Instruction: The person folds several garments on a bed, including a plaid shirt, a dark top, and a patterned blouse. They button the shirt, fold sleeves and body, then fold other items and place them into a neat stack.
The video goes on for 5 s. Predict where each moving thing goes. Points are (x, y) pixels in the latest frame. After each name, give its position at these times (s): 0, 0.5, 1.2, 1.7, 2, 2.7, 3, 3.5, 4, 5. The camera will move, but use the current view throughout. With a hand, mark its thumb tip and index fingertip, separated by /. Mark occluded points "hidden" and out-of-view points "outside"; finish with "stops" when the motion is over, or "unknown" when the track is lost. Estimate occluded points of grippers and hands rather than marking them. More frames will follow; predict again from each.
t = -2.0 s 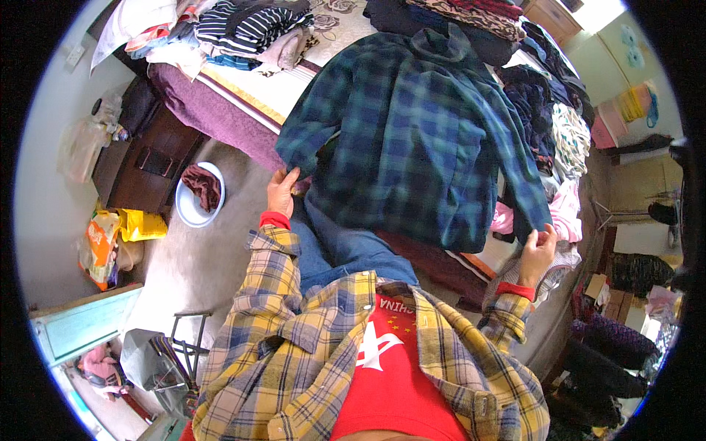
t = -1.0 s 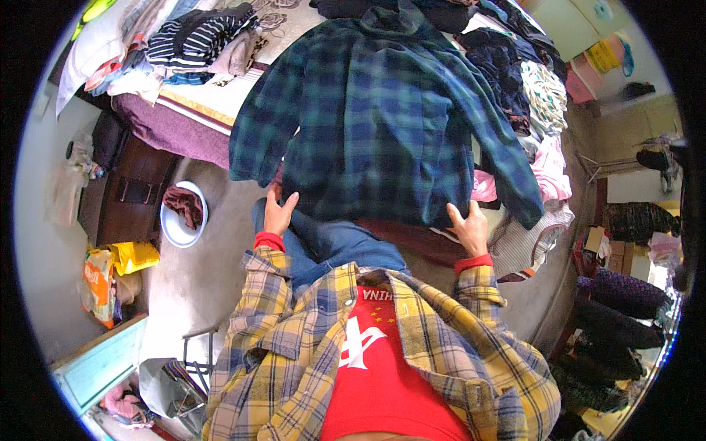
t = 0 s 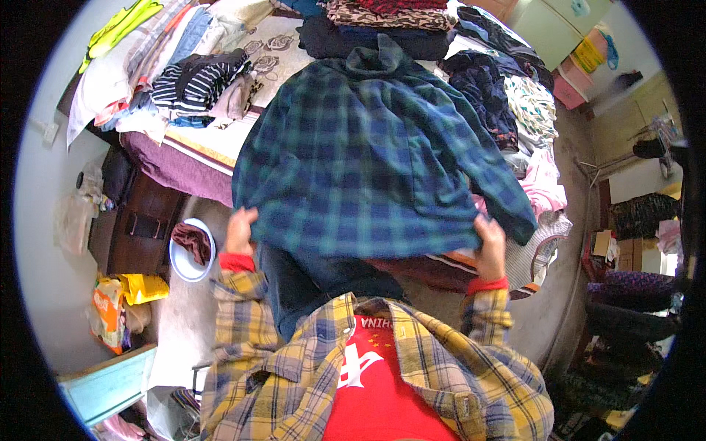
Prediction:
green and blue plaid shirt: (366, 157) (365, 176) (362, 174) (374, 170) (367, 171) (353, 161) (340, 167) (333, 180) (368, 168) (386, 169)
left hand: (255, 207)/(259, 202) (269, 255)/(268, 252) (257, 145)/(256, 132) (299, 95)/(287, 81) (302, 95)/(298, 92) (314, 213)/(308, 186) (303, 252)/(280, 238) (295, 255)/(283, 248) (339, 272)/(340, 241) (309, 152)/(302, 136)
right hand: (481, 218)/(479, 212) (456, 284)/(462, 291) (443, 110)/(450, 108) (453, 82)/(455, 75) (404, 90)/(405, 73) (359, 87)/(360, 77) (297, 85)/(297, 75) (260, 119)/(259, 118) (337, 52)/(329, 47) (368, 123)/(367, 109)

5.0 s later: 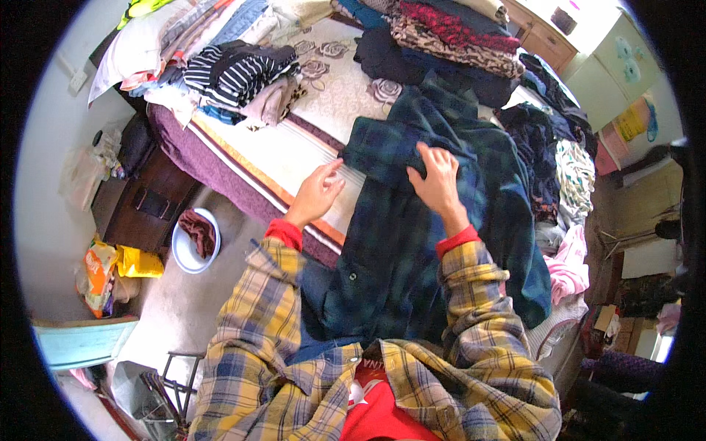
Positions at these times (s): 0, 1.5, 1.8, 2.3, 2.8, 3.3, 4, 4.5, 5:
green and blue plaid shirt: (419, 215) (436, 203) (430, 200) (420, 214) (426, 211) (434, 215) (437, 227) (420, 215) (418, 206)
left hand: (343, 182)/(339, 162) (368, 301)/(380, 304) (357, 304)/(362, 305) (364, 306)/(369, 300) (345, 299)/(341, 310) (400, 301)/(406, 299) (426, 337)/(431, 304) (408, 298)/(412, 291) (409, 304)/(406, 302)
right hand: (415, 166)/(418, 150) (422, 216)/(418, 207) (449, 192)/(450, 183) (404, 149)/(406, 149) (415, 189)/(422, 170) (526, 276)/(536, 265) (457, 323)/(473, 305) (502, 284)/(519, 269) (515, 204)/(523, 207)

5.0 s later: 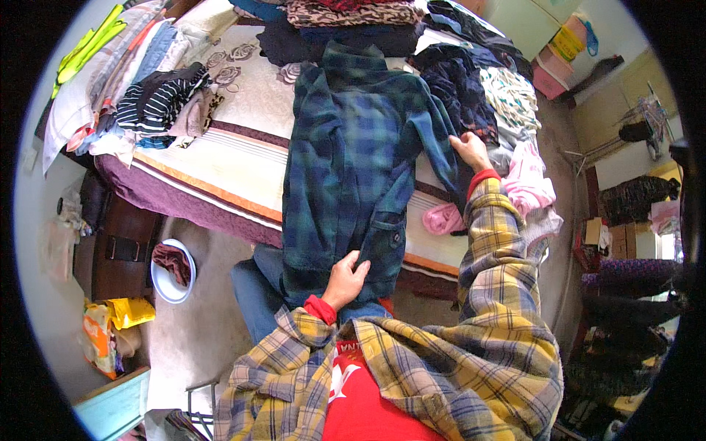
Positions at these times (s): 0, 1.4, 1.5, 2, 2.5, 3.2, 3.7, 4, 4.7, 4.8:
green and blue plaid shirt: (351, 168) (343, 172) (343, 174) (346, 175) (346, 176) (347, 184) (346, 178) stops
left hand: (368, 262)/(365, 261) (365, 279)/(365, 266) (363, 278)/(363, 266) (361, 279)/(363, 267) (354, 279)/(358, 268) (353, 284)/(345, 265) (358, 278)/(352, 266) (351, 264)/(351, 267) (341, 271)/(335, 263) (342, 271)/(335, 262)
right hand: (452, 139)/(462, 140) (449, 124)/(450, 106) (465, 137)/(469, 112) (376, 275)/(374, 264) (369, 294)/(369, 297) (395, 257)/(388, 254) (392, 272)/(386, 263) (385, 267)/(381, 269) (426, 151)/(441, 123) (385, 108)/(403, 81)

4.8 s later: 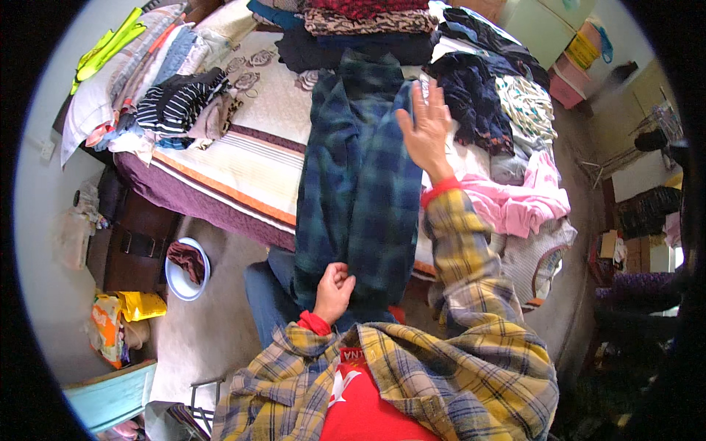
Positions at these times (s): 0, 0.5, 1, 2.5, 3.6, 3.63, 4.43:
green and blue plaid shirt: (361, 182) (357, 181) (359, 190) (366, 157) (363, 162) (362, 165) (373, 133)
left hand: (353, 276)/(346, 268) (345, 282)/(344, 275) (302, 245)/(308, 241) (278, 166)/(295, 160) (337, 226)/(352, 212) (336, 230)/(351, 216) (366, 180)/(380, 130)
right hand: (400, 116)/(417, 89) (387, 183)/(389, 159) (420, 269)/(411, 265) (437, 188)/(418, 180) (422, 187)/(430, 164) (428, 188)/(436, 167) (423, 204)/(429, 191)

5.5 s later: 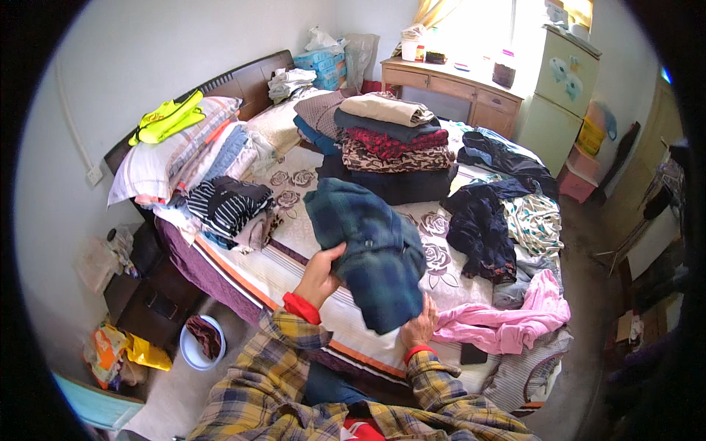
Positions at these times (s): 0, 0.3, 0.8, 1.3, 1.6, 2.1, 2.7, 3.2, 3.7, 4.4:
green and blue plaid shirt: (367, 249) (404, 90) (379, 104) (372, 104) stops
dark navy top with floral trim: (482, 227) (482, 227) (482, 227) (482, 227) (482, 227) (482, 227) (430, 266) (390, 305) (359, 330) (343, 344)
left hand: (344, 239)/(353, 235) (378, 87)/(386, 83) (361, 99)/(366, 102) (357, 124)/(357, 127) (376, 284)/(374, 263) (375, 316)/(378, 298) (362, 304)/(372, 297) (339, 345)/(342, 336) (299, 357)/(302, 345) (298, 351)/(298, 337)
right hand: (411, 312)/(421, 298) (409, 314)/(418, 300) (407, 323)/(417, 305) (408, 316)/(418, 301) (407, 314)/(418, 299) (441, 284)/(459, 270) (369, 332)/(376, 332) (335, 375)/(339, 369) (364, 330)/(366, 330) (377, 333)/(381, 321)

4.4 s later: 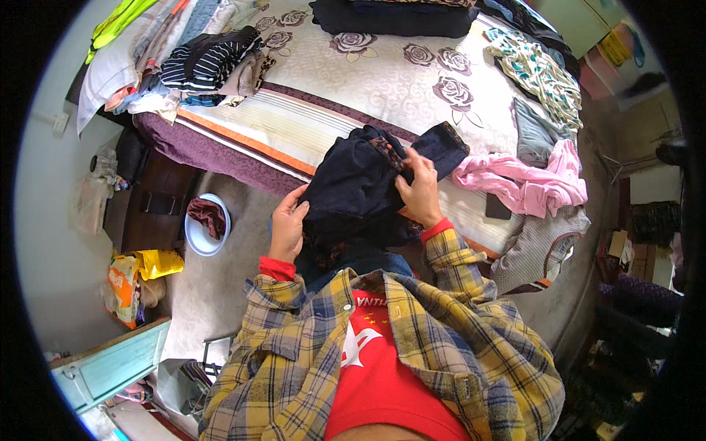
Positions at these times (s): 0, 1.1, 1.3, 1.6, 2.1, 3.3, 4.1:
dark navy top with floral trim: (359, 187) (258, 185) (233, 147) (215, 85) (239, 66) (385, 131) (377, 148)
left hand: (308, 203)/(307, 185) (154, 115)/(157, 99) (94, 101)/(90, 86) unknown
right hand: (400, 172)/(404, 156) (327, 152)/(328, 139) (380, 49)/(378, 29) unknown

